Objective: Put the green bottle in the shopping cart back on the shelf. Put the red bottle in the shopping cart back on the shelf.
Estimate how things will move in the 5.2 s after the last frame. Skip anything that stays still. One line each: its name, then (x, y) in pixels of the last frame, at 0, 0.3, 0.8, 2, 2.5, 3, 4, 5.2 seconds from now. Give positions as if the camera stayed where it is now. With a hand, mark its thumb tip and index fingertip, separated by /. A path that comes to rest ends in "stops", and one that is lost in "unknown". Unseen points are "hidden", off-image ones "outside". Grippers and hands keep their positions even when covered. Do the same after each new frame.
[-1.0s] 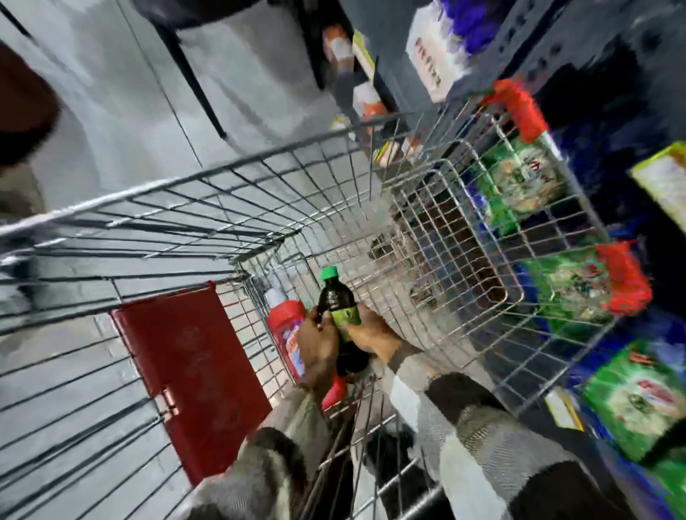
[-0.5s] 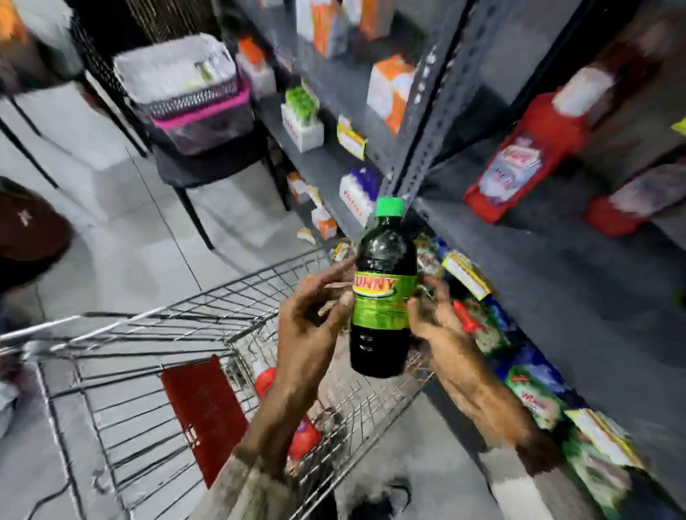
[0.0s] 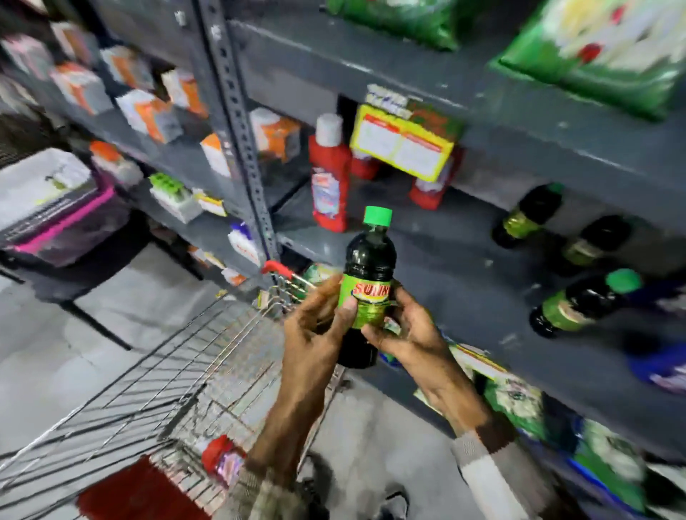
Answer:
dark bottle with green cap and label: (366, 292) (473, 267) (504, 268) hidden hidden hidden (503, 268) (503, 268)
red Harpic bottle with white cap: (226, 461) (226, 461) hidden (221, 473) (226, 473) (207, 415) (371, 265) (402, 220)
left hand: (353, 303)/(351, 279) (455, 286)/(461, 259) (482, 286)/(488, 263) unknown
right hand: (359, 333)/(367, 285) (459, 306)/(478, 263) (494, 296)/(516, 267) (233, 476)/(238, 458) unknown

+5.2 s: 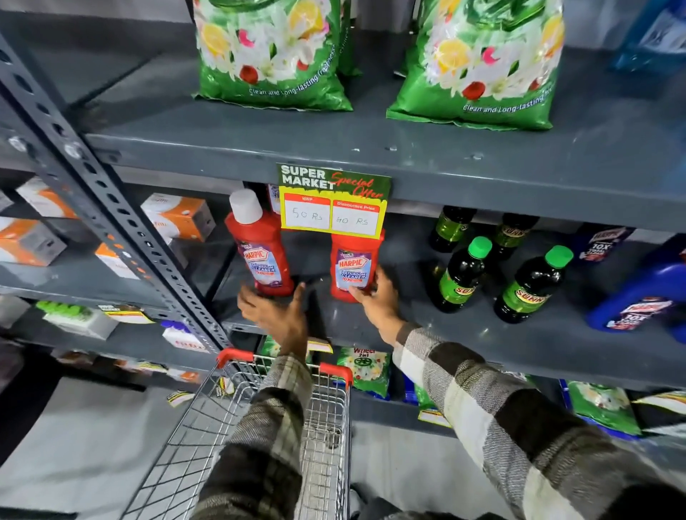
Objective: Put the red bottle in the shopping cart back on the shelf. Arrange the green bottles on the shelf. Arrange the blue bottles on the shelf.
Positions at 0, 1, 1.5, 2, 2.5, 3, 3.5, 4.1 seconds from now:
blue Harpic bottle with red cap: (643, 295) (643, 295) (643, 295) (643, 295) (643, 295) (643, 298) (625, 295) (632, 294)
blue Harpic bottle with red cap: hidden outside outside outside outside outside (683, 307) (685, 305)
left hand: (304, 285)/(250, 285) (305, 284)/(246, 288) (486, 314)/(441, 289) (467, 305)/(432, 292) (515, 334)/(465, 318) (662, 339)/(592, 320) (651, 329)/(592, 322) (662, 326)/(600, 324)
right hand: (347, 291)/(358, 270) (362, 319)/(384, 282) (492, 310)/(542, 299) (502, 311)/(533, 296) (521, 335)/(563, 310) outside outside outside

